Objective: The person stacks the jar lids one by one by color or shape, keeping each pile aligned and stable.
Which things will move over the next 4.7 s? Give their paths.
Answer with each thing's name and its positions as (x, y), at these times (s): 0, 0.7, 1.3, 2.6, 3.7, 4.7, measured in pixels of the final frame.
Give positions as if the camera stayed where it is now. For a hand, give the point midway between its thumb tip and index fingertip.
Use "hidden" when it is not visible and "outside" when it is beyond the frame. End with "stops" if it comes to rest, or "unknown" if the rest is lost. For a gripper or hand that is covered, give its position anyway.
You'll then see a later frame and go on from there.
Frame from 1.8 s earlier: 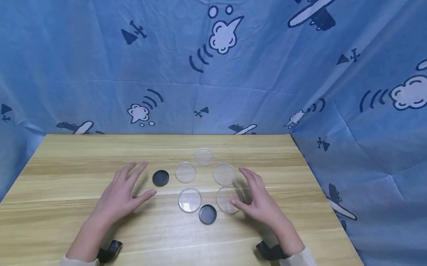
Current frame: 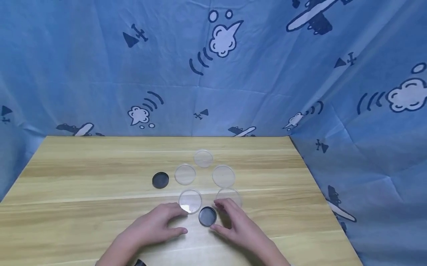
black jar lid: (207, 216) (207, 216) (204, 218) (204, 220) (183, 217) (159, 215)
left hand: (195, 222) (200, 219) (205, 217) (210, 219) (190, 216) (167, 215)
right hand: (219, 214) (214, 217) (214, 216) (212, 220) (191, 217) (168, 215)

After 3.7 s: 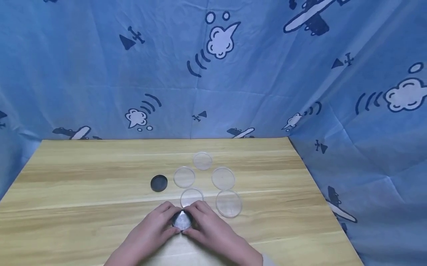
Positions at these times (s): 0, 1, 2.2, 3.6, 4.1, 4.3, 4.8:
black jar lid: (182, 220) (158, 218) stops
left hand: (189, 219) (165, 218) (163, 221) (167, 182) (168, 183) (167, 183) (167, 187)
right hand: (191, 220) (166, 219) stops

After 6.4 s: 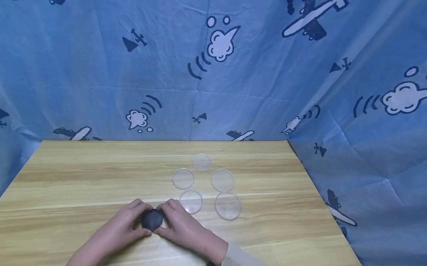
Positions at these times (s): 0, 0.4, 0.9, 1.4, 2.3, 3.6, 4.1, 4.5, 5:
right hand: (162, 220) (162, 221) (162, 221) (161, 221) (162, 221) (169, 222) (190, 200) (194, 201) (197, 201)

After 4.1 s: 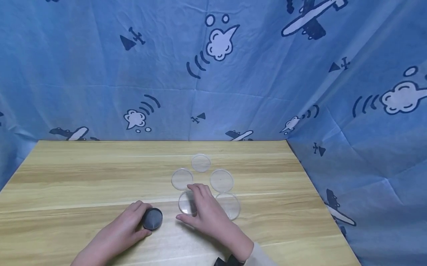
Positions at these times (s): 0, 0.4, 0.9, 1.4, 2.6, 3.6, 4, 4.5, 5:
clear plastic jar lid: (189, 202) (189, 202) (189, 202) (189, 206) (189, 209) (188, 217) stops
right hand: (189, 201) (193, 202) (196, 202) (195, 205) (195, 209) (194, 217) stops

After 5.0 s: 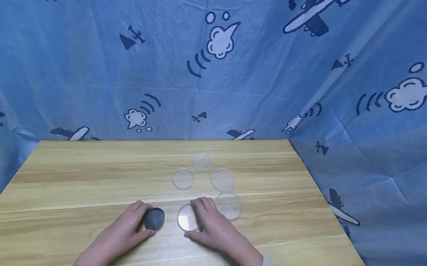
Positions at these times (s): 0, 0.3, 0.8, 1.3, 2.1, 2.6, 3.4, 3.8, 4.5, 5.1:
clear plastic jar lid: (183, 178) (183, 178) (183, 178) (183, 178) (182, 180) (182, 181) (189, 187) (191, 202) (189, 213) (189, 216)
right hand: (196, 218) (194, 214) (198, 181) (192, 177) (190, 180) (190, 180) (196, 187) (198, 202) (196, 214) (196, 218)

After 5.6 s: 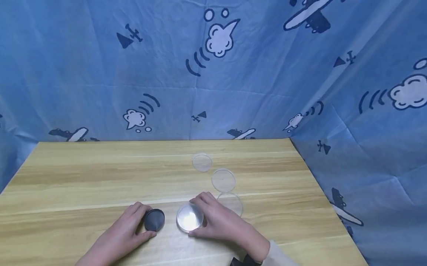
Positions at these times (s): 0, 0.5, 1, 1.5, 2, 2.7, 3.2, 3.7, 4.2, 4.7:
right hand: (197, 218) (197, 219) (197, 219) (197, 219) (196, 218) (196, 217) (197, 214) (211, 186) (223, 163) (219, 158)

